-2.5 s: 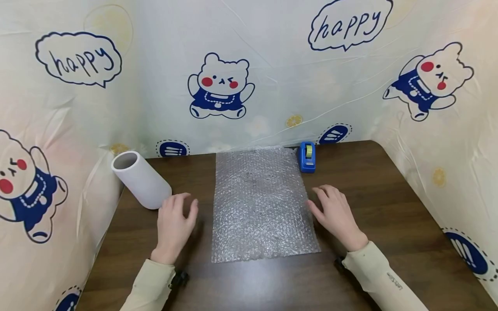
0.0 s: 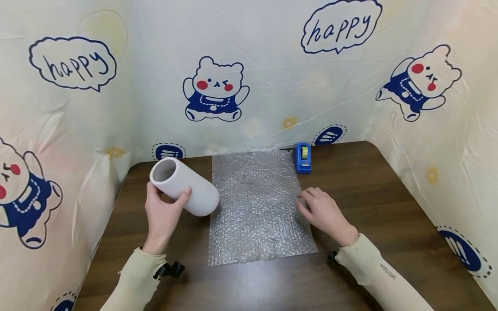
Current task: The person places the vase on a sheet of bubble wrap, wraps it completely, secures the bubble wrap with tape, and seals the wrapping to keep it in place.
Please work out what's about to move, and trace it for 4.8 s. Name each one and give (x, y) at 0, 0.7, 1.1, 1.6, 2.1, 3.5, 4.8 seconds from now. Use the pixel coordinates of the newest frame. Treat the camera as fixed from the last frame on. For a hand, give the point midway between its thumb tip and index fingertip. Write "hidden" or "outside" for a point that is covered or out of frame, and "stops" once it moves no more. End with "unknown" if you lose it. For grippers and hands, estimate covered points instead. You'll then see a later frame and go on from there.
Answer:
white ceramic vase: (186, 187) (230, 196) (241, 199) (245, 201) (249, 202) (260, 219) (261, 232)
left hand: (168, 182) (211, 188) (222, 190) (227, 195) (229, 196) (240, 220) (240, 234)
right hand: (290, 201) (259, 206) (253, 206) (253, 207) (258, 210) (270, 220) (269, 232)

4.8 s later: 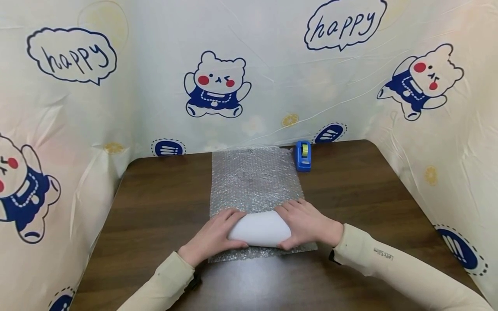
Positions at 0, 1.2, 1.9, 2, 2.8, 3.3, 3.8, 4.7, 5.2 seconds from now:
left hand: (240, 230) (243, 231) (243, 229) (242, 230) (237, 228) (233, 252) (231, 259) (232, 246) (234, 241)
right hand: (269, 229) (268, 225) (275, 225) (275, 226) (275, 226) (275, 226) (275, 226) (274, 225) (262, 236)

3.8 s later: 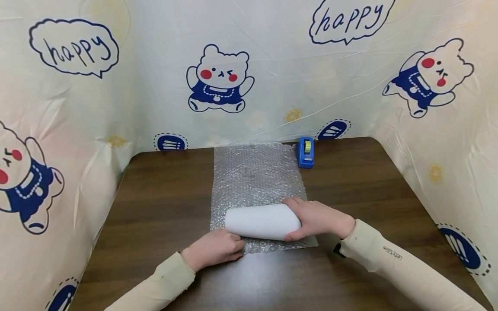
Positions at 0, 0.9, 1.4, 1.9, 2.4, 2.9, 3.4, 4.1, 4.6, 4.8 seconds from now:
left hand: (232, 254) (233, 241) (235, 236) (232, 234) (238, 236) (247, 270) (250, 230) (253, 214) stops
right hand: (276, 222) (275, 221) (263, 232) (263, 218) (263, 217) (263, 218) (262, 216) stops

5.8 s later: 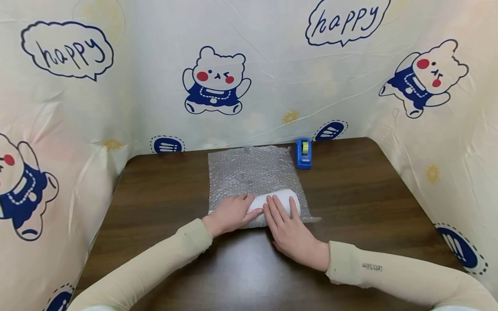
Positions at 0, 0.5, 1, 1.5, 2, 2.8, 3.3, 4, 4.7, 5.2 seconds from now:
bubble wrap sheet: (256, 190) (258, 195) (259, 196) (259, 193) (259, 192) (259, 192) (257, 196) (259, 196) (259, 201) (259, 200)
left hand: (250, 207) (250, 212) (248, 209) (249, 205) (249, 209) (248, 212) (246, 216) (246, 215) (244, 219) (245, 221)
right hand: (261, 224) (264, 217) (264, 215) (263, 214) (262, 212) (262, 210) (261, 213) (254, 211) (259, 220) (259, 216)

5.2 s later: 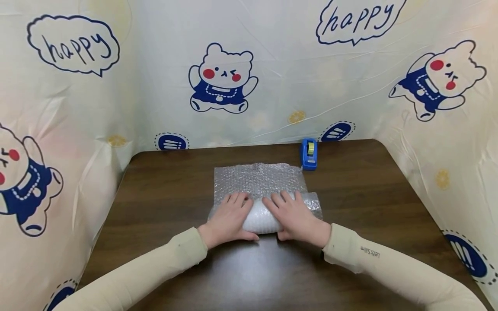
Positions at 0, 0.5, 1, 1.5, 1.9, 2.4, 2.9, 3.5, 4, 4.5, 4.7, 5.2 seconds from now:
left hand: (249, 221) (249, 218) (248, 215) (247, 214) (247, 217) (250, 217) (251, 210) (249, 213) (249, 213) (250, 217) (253, 217) (254, 212)
right hand: (262, 217) (261, 215) (262, 213) (264, 211) (267, 215) (268, 213) (267, 211) (263, 203) (262, 213) (262, 220) (262, 215) (261, 213)

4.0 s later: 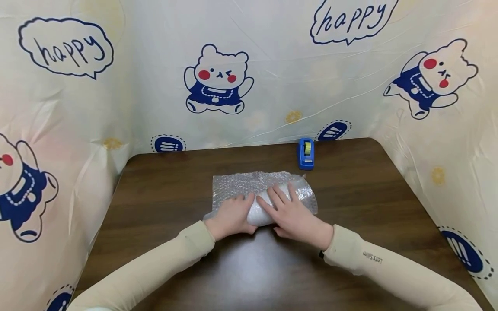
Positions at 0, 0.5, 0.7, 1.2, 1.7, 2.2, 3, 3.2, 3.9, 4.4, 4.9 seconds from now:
bubble wrap sheet: (261, 201) (264, 209) (263, 208) (262, 207) (261, 205) (261, 204) (263, 212) (263, 210) (261, 208) (260, 205) (260, 202)

